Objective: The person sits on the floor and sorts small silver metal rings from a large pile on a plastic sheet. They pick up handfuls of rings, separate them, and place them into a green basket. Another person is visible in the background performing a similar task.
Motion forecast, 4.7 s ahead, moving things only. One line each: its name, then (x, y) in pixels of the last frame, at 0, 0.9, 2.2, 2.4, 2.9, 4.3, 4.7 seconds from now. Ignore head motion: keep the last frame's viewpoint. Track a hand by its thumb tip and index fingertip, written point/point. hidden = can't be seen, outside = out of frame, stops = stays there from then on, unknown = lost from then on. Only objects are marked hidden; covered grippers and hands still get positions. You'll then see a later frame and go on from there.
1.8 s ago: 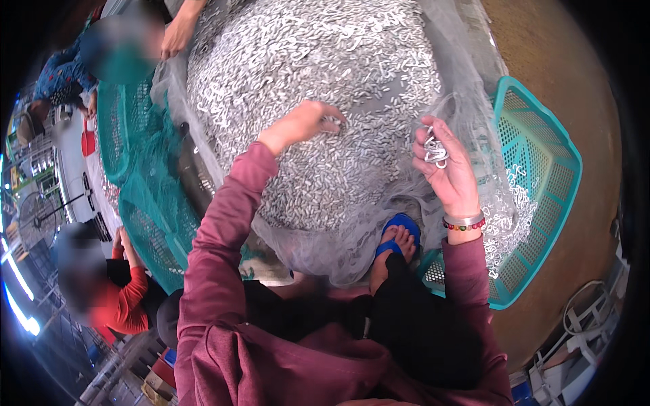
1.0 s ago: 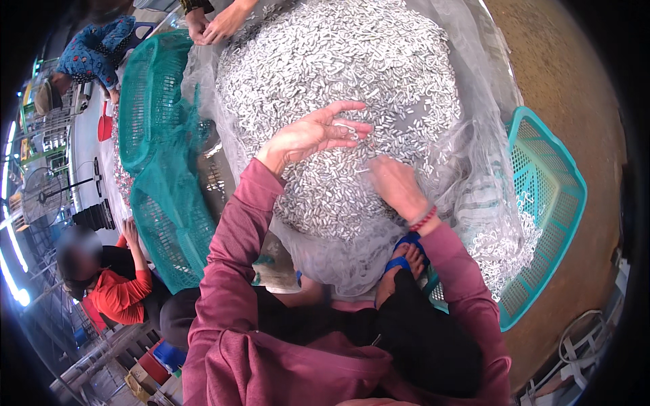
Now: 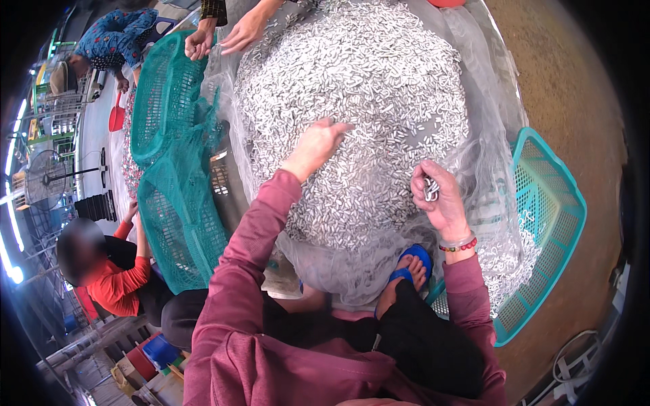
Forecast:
bunch of silver metal hooks: (431, 189) (436, 167) (535, 295) hidden hidden hidden hidden
translucent white mesh sheet: (357, 142) (357, 142) (374, 146) (371, 149) (361, 148) (352, 142) (352, 142)
left hand: (338, 138)/(344, 124) (350, 150)/(346, 155) (459, 80)/(449, 72) (462, 106)/(455, 88) (367, 174)/(381, 161) (336, 149)/(348, 135) (334, 140)/(346, 136)
right hand: (427, 165)/(419, 175) (433, 162)/(430, 149) (551, 286)/(542, 290) (542, 274)/(550, 263) (445, 232)/(442, 226) (412, 167)/(420, 168) (393, 141)/(393, 144)

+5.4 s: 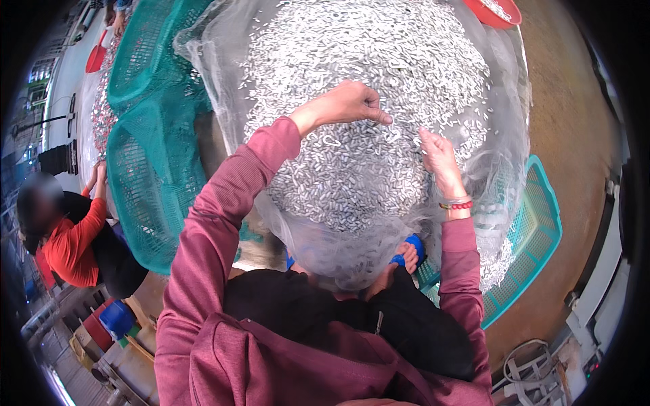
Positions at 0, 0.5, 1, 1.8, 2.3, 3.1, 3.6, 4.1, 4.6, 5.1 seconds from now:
bunch of silver metal hooks: hidden hidden (400, 144) hidden hidden (443, 149) (455, 143) (487, 166) (455, 149) (500, 217)
bunch of silver metal hooks: (343, 138) (333, 141) (342, 125) (338, 113) (335, 105) (377, 111) (391, 106) (388, 103) (385, 100) hidden
left hand: (385, 122)/(368, 117) (336, 133)/(337, 135) (338, 117)/(347, 123) (327, 134)/(319, 134) (340, 80)/(335, 101) (381, 99)/(378, 105) (423, 88)/(417, 108) (418, 129)/(416, 128) (399, 86)/(402, 99) (432, 176)/(434, 167)
right hand: (419, 133)/(425, 149) (390, 131)/(399, 134) (410, 139)/(405, 135) (384, 145)/(389, 145) (372, 151)/(376, 148) (437, 127)/(432, 134) (442, 129)/(448, 138) (489, 148)/(480, 149) (448, 143)/(451, 144) (434, 136)/(413, 125)

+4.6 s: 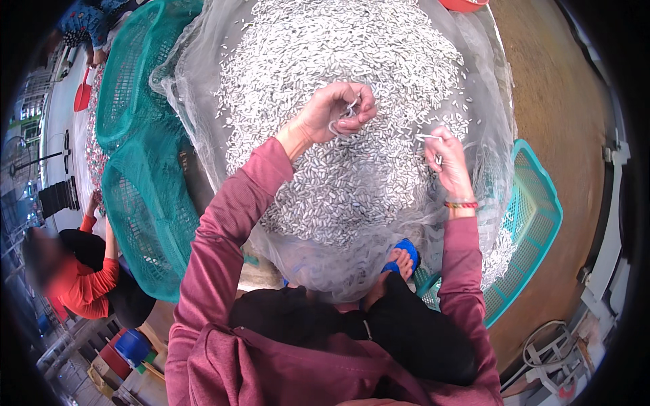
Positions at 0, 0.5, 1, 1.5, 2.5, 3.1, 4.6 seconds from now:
bunch of silver metal hooks: (435, 147) (490, 212) (533, 288) hidden hidden hidden hidden
bunch of silver metal hooks: hidden hidden hidden hidden hidden (433, 117) (446, 161)
left hand: (358, 97)/(363, 109) (406, 182)/(408, 172) (395, 145)/(398, 142) (390, 154)/(400, 153) (384, 147)/(386, 147) (359, 131)/(361, 123) (382, 140)/(378, 134)
right hand: (427, 142)/(430, 143) (408, 138)/(384, 131) (546, 266)/(537, 275) (554, 250)/(566, 239) (423, 145)/(421, 143) (424, 119)/(426, 112) (451, 145)/(455, 155)

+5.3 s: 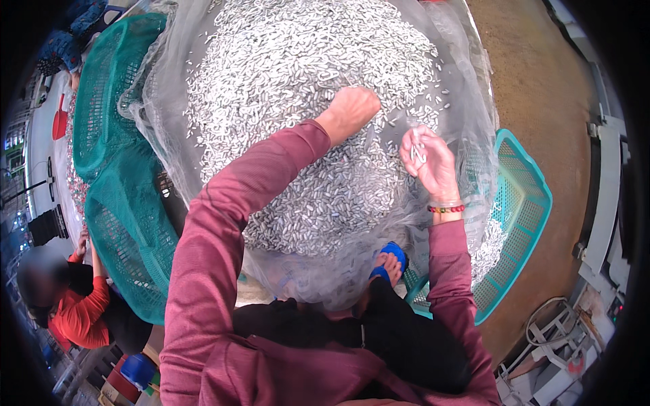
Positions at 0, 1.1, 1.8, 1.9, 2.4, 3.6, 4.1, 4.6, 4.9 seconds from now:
bunch of silver metal hooks: (417, 153) hidden hidden hidden hidden (363, 184) (363, 164) (348, 183) (336, 183)
bunch of silver metal hooks: hidden hidden (280, 162) (299, 162) (293, 168) (242, 170) hidden hidden hidden
left hand: (368, 109)/(363, 108) (290, 142)/(285, 141) (284, 161)/(285, 158) (295, 173)/(294, 161) (295, 183)/(287, 176) (249, 149)/(262, 160) (314, 184)/(311, 178) (302, 200)/(308, 196) (290, 193)/(301, 189)
right hand: (422, 132)/(419, 142) (333, 161)/(337, 152) (342, 160)/(352, 158) (342, 167)/(352, 165) (332, 161)/(333, 161) (343, 167)/(337, 163) (344, 163)/(342, 154) (329, 182)/(325, 170) (330, 170)/(324, 157)

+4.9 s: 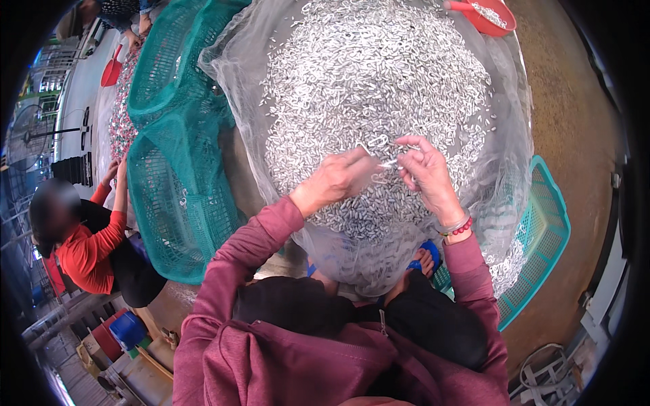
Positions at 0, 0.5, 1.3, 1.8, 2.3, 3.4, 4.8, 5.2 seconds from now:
bunch of silver metal hooks: (404, 167) (432, 169) (427, 176) (425, 178) (423, 181) (443, 179) (418, 181) (480, 231)
bunch of silver metal hooks: hidden (338, 141) (357, 139) (381, 140) (345, 115) hidden hidden hidden
left hand: (364, 167)/(377, 165) (332, 110)/(356, 122) (366, 150)/(356, 145) (381, 142)/(373, 134) (361, 98)/(360, 108) (361, 148)/(358, 144) (364, 142)/(356, 142) (409, 179)/(422, 169)
right hand: (403, 154)/(397, 144) (432, 153)/(432, 167) (425, 166)/(420, 166) (378, 184)/(384, 183) (417, 157)/(418, 169) (439, 152)/(438, 166) (412, 157)/(412, 166) (415, 156)/(397, 150)

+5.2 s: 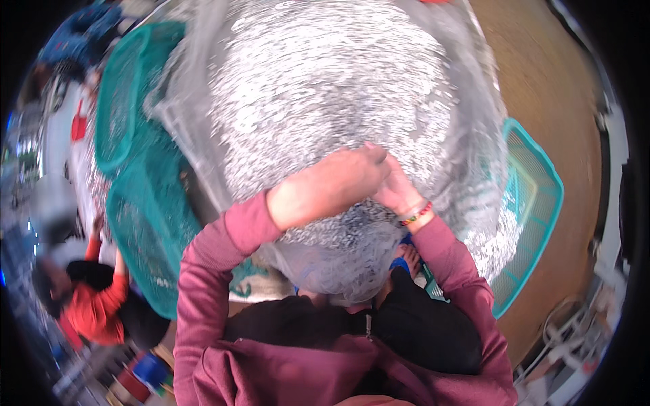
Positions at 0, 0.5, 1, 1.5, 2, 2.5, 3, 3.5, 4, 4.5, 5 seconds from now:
bunch of silver metal hooks: (457, 218) (537, 269) hidden hidden hidden hidden hidden hidden hidden hidden hidden
bunch of silver metal hooks: hidden hidden hidden hidden hidden (353, 176) (343, 173) (370, 164) (397, 155) (401, 166) (408, 159)
left hand: (364, 182)/(375, 168) (364, 126)/(381, 119) (330, 171)/(341, 163) (303, 160)/(314, 157) (313, 163)/(317, 151) (319, 170)/(325, 155) (320, 167)/(331, 154) (347, 167)/(353, 151) (346, 167)/(348, 164) (313, 169)/(320, 153) (314, 167)/(316, 154)
right hand: (369, 155)/(348, 152) (545, 252)/(532, 254) (453, 143)/(446, 130) (352, 167)/(349, 154) (336, 174)/(332, 155) (360, 162)/(354, 162) (361, 163)/(347, 155) (365, 140)/(339, 148) (407, 135)/(380, 131) (414, 143)/(385, 132) (411, 146)/(400, 133)

